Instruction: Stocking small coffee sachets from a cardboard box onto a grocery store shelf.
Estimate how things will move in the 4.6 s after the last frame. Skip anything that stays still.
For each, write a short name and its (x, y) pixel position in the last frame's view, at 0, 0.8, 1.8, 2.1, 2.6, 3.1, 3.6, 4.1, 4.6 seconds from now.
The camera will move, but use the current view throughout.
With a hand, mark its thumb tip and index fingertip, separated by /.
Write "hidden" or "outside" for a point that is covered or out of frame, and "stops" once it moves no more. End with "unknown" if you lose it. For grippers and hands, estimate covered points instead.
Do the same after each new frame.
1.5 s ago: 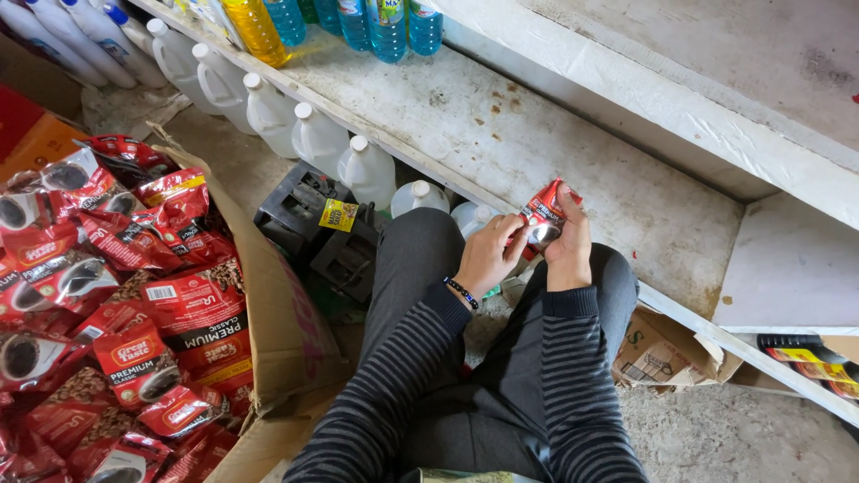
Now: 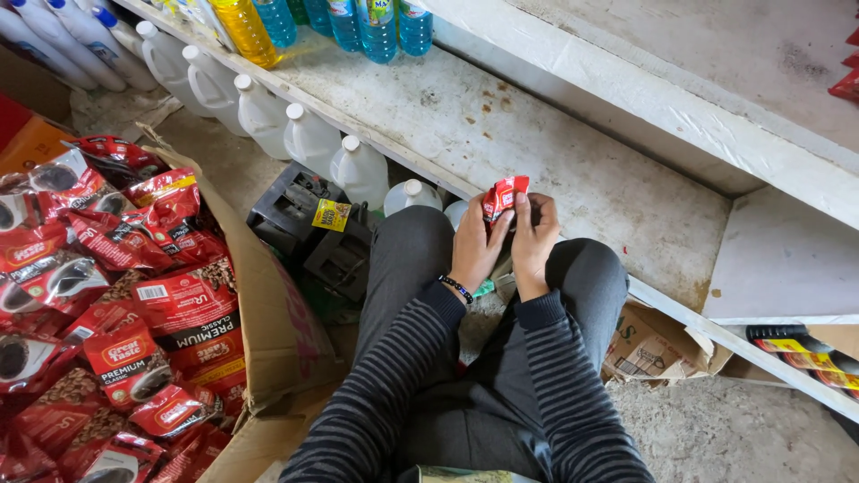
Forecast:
small red coffee sachet: (505, 199) (506, 207) (508, 214) (504, 217) (504, 219) (508, 220) (519, 217) (571, 219) (731, 201)
left hand: (509, 212)/(488, 193) (503, 210)/(495, 204) (493, 206)/(493, 204) (486, 205)/(494, 211) (489, 205)/(495, 211) (489, 206)/(495, 209) (500, 216)/(487, 199) (551, 237)/(538, 212) (668, 230)/(684, 195)
right hand: (523, 196)/(522, 200) (530, 192)/(527, 195) (529, 193)/(521, 198) (528, 193)/(510, 203) (528, 195)/(512, 207) (550, 203)/(522, 201) (536, 224)/(534, 215) (582, 242)/(587, 235) (725, 247)/(739, 227)

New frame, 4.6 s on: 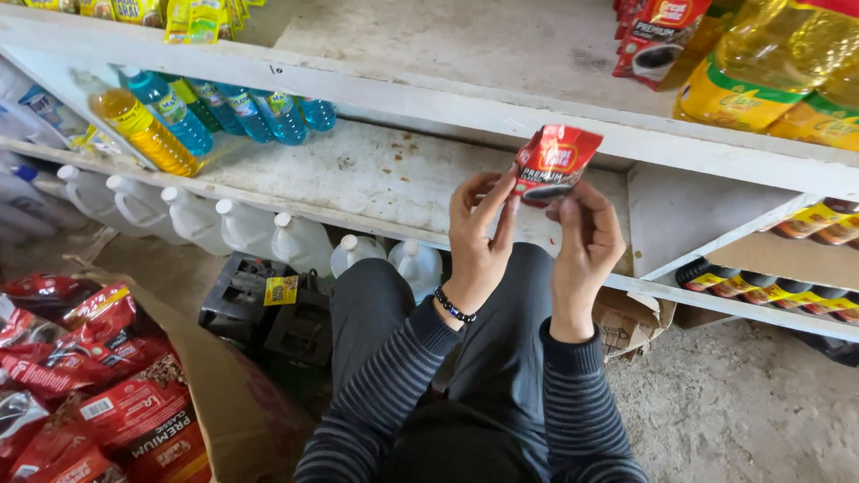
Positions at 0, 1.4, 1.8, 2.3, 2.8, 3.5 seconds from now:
small red coffee sachet: (553, 165) (681, 47) (676, 43) (682, 41) stops
left hand: (517, 201)/(512, 171) (648, 91)/(647, 40) (646, 102)/(639, 42) (651, 102)/(641, 34) stops
right hand: (569, 202)/(573, 184) (691, 91)/(713, 62) (674, 86)/(706, 54) (676, 84)/(708, 48) (676, 89)/(718, 51) (679, 95)/(719, 55)

